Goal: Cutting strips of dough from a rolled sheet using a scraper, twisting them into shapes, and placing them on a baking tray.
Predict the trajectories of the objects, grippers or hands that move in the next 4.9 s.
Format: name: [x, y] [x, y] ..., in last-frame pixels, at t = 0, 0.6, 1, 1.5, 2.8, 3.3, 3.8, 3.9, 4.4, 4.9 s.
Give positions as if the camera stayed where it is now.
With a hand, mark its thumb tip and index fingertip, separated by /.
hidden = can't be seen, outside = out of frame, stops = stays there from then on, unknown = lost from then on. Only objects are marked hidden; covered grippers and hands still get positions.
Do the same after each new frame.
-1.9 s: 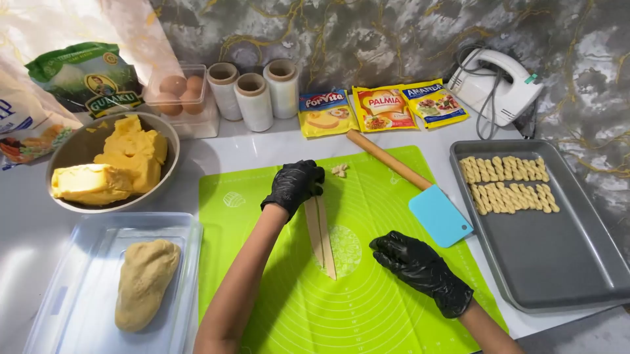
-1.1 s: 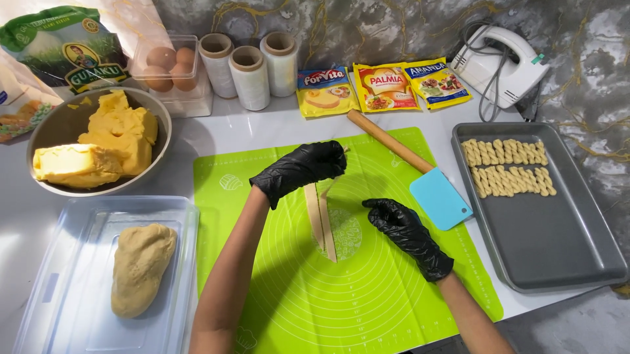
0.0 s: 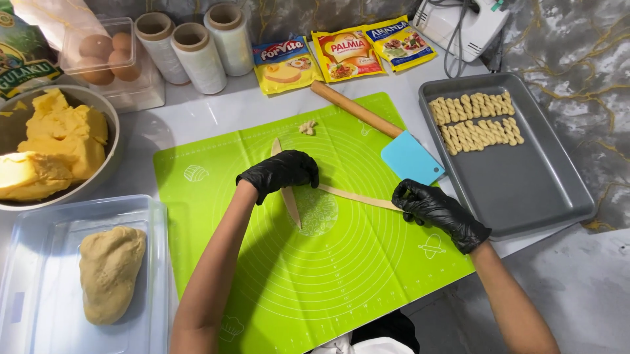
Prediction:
dough strip: [358, 198] [367, 199] [374, 193] [376, 194] [366, 198] [368, 195] [369, 198] [368, 195] [371, 196] [374, 200]
left hand: [314, 180]/[320, 174] [324, 191]/[329, 166] [361, 214]/[369, 183] [366, 213]/[367, 182] [359, 209]/[365, 182] [356, 208]/[365, 179] [366, 227]/[372, 196] [365, 217]/[375, 189] [360, 220]/[367, 190] [355, 215]/[363, 187]
right hand: [394, 207]/[390, 198] [394, 231]/[400, 198] [370, 224]/[385, 192] [372, 220]/[391, 185] [361, 232]/[375, 191] [368, 225]/[380, 186] [370, 240]/[378, 203] [369, 233]/[377, 196] [369, 232]/[381, 193] [379, 239]/[390, 201]

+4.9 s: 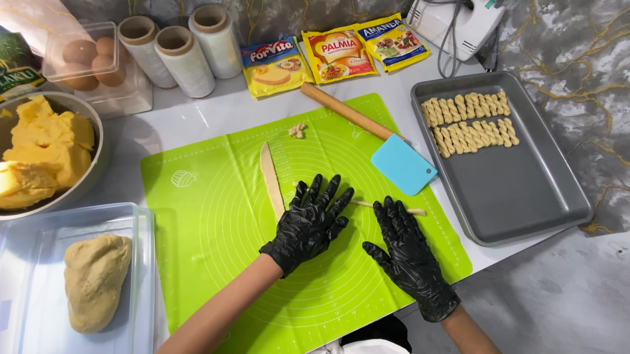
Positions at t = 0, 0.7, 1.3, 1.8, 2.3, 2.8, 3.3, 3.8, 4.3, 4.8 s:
left hand: [343, 219]/[351, 191] [339, 208]/[340, 177] [334, 220]/[340, 190] [324, 220]/[331, 191] [319, 222]/[320, 190] [327, 190]/[329, 165] [310, 210]/[309, 184] [317, 200]/[319, 171] [320, 199]/[323, 172] [314, 202]/[318, 175]
right hand: [367, 243]/[378, 206] [380, 232]/[398, 195] [379, 252]/[399, 211] [384, 237]/[402, 201] [394, 251]/[410, 212] [392, 278]/[403, 236] [401, 271]/[416, 231] [413, 277]/[424, 240] [390, 295]/[389, 262] [405, 275]/[405, 250]

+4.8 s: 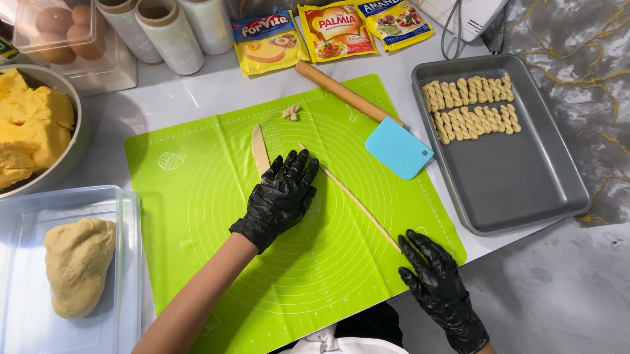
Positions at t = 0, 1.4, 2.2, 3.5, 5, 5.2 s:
dough strip: [356, 201] [348, 197] [346, 190] [340, 159] [352, 180] [354, 180]
left hand: [311, 190]/[315, 162] [325, 144]/[324, 125] [328, 141]/[336, 140] [324, 184]/[322, 139] [343, 182]/[346, 163] [339, 186]/[341, 164]
right hand: [401, 266]/[403, 240] [377, 265]/[365, 252] [370, 232]/[366, 229] [339, 171]/[348, 154] [365, 175]/[373, 165] [357, 180]/[370, 167]

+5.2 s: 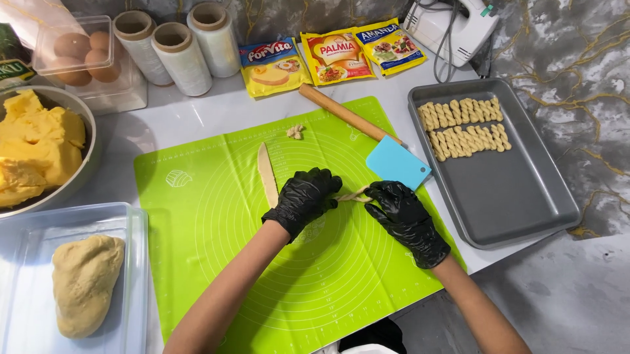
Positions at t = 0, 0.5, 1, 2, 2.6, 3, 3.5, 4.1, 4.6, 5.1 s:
left hand: [338, 203]/[340, 181] [335, 197]/[339, 179] [338, 198]/[342, 180] [332, 195]/[341, 177] [330, 192]/[338, 175] [332, 188]/[337, 171] [327, 193]/[332, 170] [331, 192]/[334, 173] [341, 188]/[337, 166] [345, 197]/[336, 187]

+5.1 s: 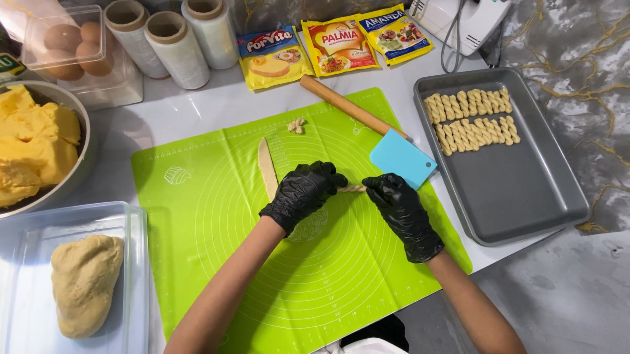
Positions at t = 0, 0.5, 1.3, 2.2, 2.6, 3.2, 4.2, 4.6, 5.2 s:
blue plastic dough scraper: [403, 158] [403, 158] [403, 158] [403, 158] [403, 158] [397, 158] [343, 168] [339, 136] [379, 165]
left hand: [348, 193]/[339, 182] [335, 188]/[342, 178] [329, 190]/[331, 168] [327, 190]/[331, 168] [333, 189]/[333, 168] [331, 189]/[334, 169] [332, 191]/[332, 165] [332, 194]/[332, 172] [303, 160]/[306, 137]
right hand: [361, 190]/[365, 178] [360, 192]/[362, 180] [365, 195]/[372, 174] [368, 194]/[379, 178] [364, 202]/[370, 180] [395, 172]/[425, 142] [346, 178]/[358, 157] [361, 144]/[353, 125] [402, 150]/[407, 123]

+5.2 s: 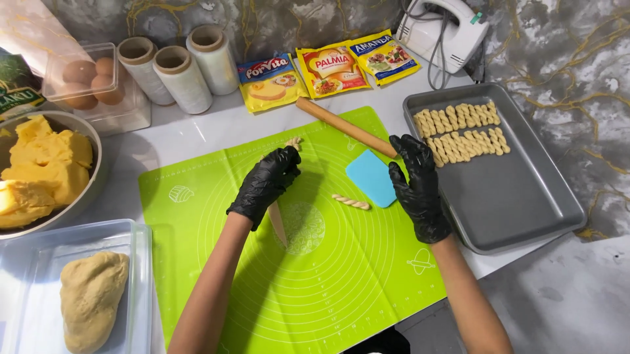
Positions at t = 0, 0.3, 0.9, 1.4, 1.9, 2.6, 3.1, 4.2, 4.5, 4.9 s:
dough strip: [350, 202] [350, 202] [352, 197] [407, 170] [526, 125] [519, 127] [519, 131] [495, 140] stops
dough strip: [276, 220] [276, 220] [276, 220] [276, 220] [276, 220] hidden hidden [280, 197] [280, 202] [276, 206]
left hand: [298, 175]/[301, 153] [297, 145]/[299, 140] [339, 196]/[337, 188] [388, 163]/[389, 155] [515, 118]/[519, 111] [514, 117]/[514, 118] [507, 123]/[513, 121] [264, 160]/[265, 148] [273, 152]/[265, 149] [287, 171]/[297, 160]
right hand: [390, 162]/[393, 137] [387, 164]/[383, 147] [361, 209]/[363, 195] [409, 190]/[413, 179] [528, 143]/[533, 134] [522, 137]/[527, 129] [526, 140]/[528, 132] [351, 203]/[352, 186] [309, 206]/[312, 195] [295, 221]/[298, 198]

